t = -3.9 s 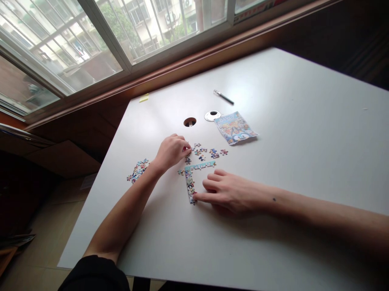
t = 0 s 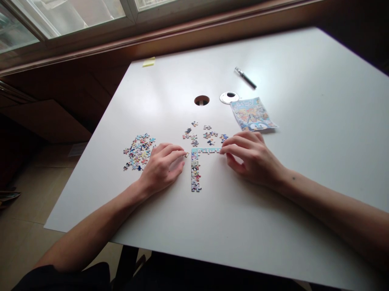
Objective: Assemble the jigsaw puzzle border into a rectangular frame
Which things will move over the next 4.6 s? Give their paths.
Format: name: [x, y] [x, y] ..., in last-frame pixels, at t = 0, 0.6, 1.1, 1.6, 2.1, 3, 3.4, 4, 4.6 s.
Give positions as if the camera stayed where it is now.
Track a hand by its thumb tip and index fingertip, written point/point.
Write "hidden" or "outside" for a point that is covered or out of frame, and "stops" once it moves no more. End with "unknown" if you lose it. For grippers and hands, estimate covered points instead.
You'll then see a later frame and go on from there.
light blue puzzle piece: [185, 154] [184, 151] [182, 150] [181, 156] stops
left hand: [182, 162]/[187, 156] [182, 161]/[187, 159] [181, 161]/[186, 156] [178, 158]/[181, 160] [177, 159]/[181, 157] [175, 158]/[177, 154] [175, 159]/[176, 155] [176, 159]/[172, 155] [176, 159]/[172, 156]
right hand: [229, 154]/[222, 155] [229, 153]/[223, 156] [229, 154]/[224, 156] [229, 153]/[224, 155] [229, 154]/[224, 155] [233, 150]/[228, 151] [235, 149]/[229, 150] [242, 144]/[239, 134] [242, 144]/[240, 134]

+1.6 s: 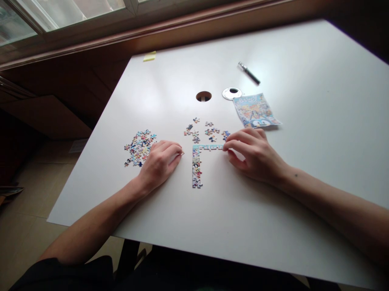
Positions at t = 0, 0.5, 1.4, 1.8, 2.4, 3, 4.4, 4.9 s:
left hand: [179, 154]/[182, 156] [178, 155]/[182, 153] [176, 155]/[178, 150] [176, 156]/[177, 151] [177, 155]/[174, 152] [178, 156]/[173, 152] [179, 152]/[185, 153] [178, 151]/[186, 152]
right hand: [231, 150]/[226, 152] [231, 151]/[226, 152] [235, 147]/[230, 148] [237, 145]/[231, 146] [245, 141]/[242, 131] stops

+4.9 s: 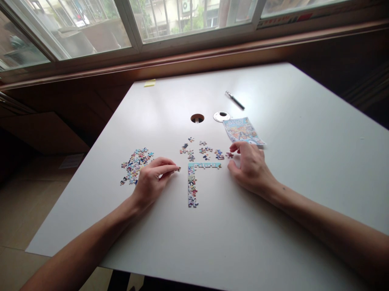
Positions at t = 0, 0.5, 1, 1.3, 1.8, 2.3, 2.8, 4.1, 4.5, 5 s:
left hand: [174, 170]/[181, 170] [175, 172]/[180, 173] [173, 168]/[175, 170] [174, 169]/[171, 168] [174, 170]/[169, 170] [177, 174]/[183, 173] [176, 175]/[181, 176] [181, 146]/[186, 145] [186, 149]/[192, 149] [192, 146]/[197, 147]

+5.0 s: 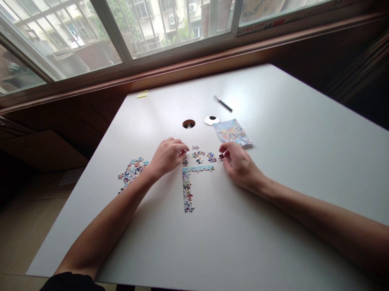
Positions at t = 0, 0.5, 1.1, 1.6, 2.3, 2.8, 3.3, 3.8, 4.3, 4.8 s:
dark blue and white corner piece: [202, 153] [202, 153] [202, 153] [203, 153] [202, 153] [199, 155] [179, 181] [189, 227] stops
left hand: [184, 152]/[189, 152] [182, 150]/[187, 151] [175, 146]/[180, 147] [205, 152]/[200, 156] [204, 153]/[205, 153] [200, 156]/[200, 152] [181, 186]/[180, 177] [189, 233]/[193, 227] [184, 240]/[194, 237] [170, 167]/[172, 168]

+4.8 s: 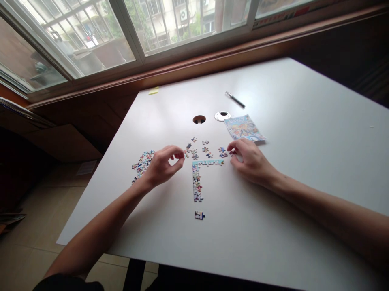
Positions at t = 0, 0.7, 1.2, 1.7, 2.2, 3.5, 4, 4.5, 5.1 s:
left hand: [182, 159]/[183, 160] [194, 191]/[199, 175] [197, 190]/[199, 169] [188, 175]/[192, 172] [184, 178]/[183, 179] [180, 183]/[176, 181] stops
right hand: [235, 157]/[229, 153] [225, 167]/[216, 167] [224, 166]/[217, 167] [231, 160]/[224, 161] [237, 157]/[232, 157] [244, 158]/[245, 154] [244, 157]/[244, 153] [235, 153]/[231, 151] [238, 153]/[234, 155]

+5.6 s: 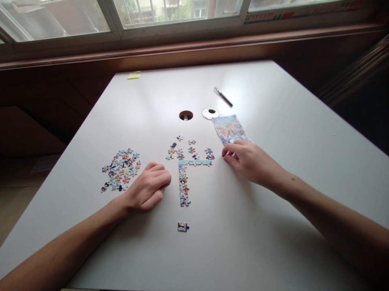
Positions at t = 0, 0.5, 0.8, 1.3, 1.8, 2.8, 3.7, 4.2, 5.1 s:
right hand: [227, 155]/[225, 158] [229, 158]/[233, 158] [230, 155]/[230, 156] [227, 152]/[221, 155] [226, 152]/[218, 153] [224, 151]/[217, 151] [203, 150]/[197, 151] [193, 150]/[193, 150] [200, 139]/[195, 142]

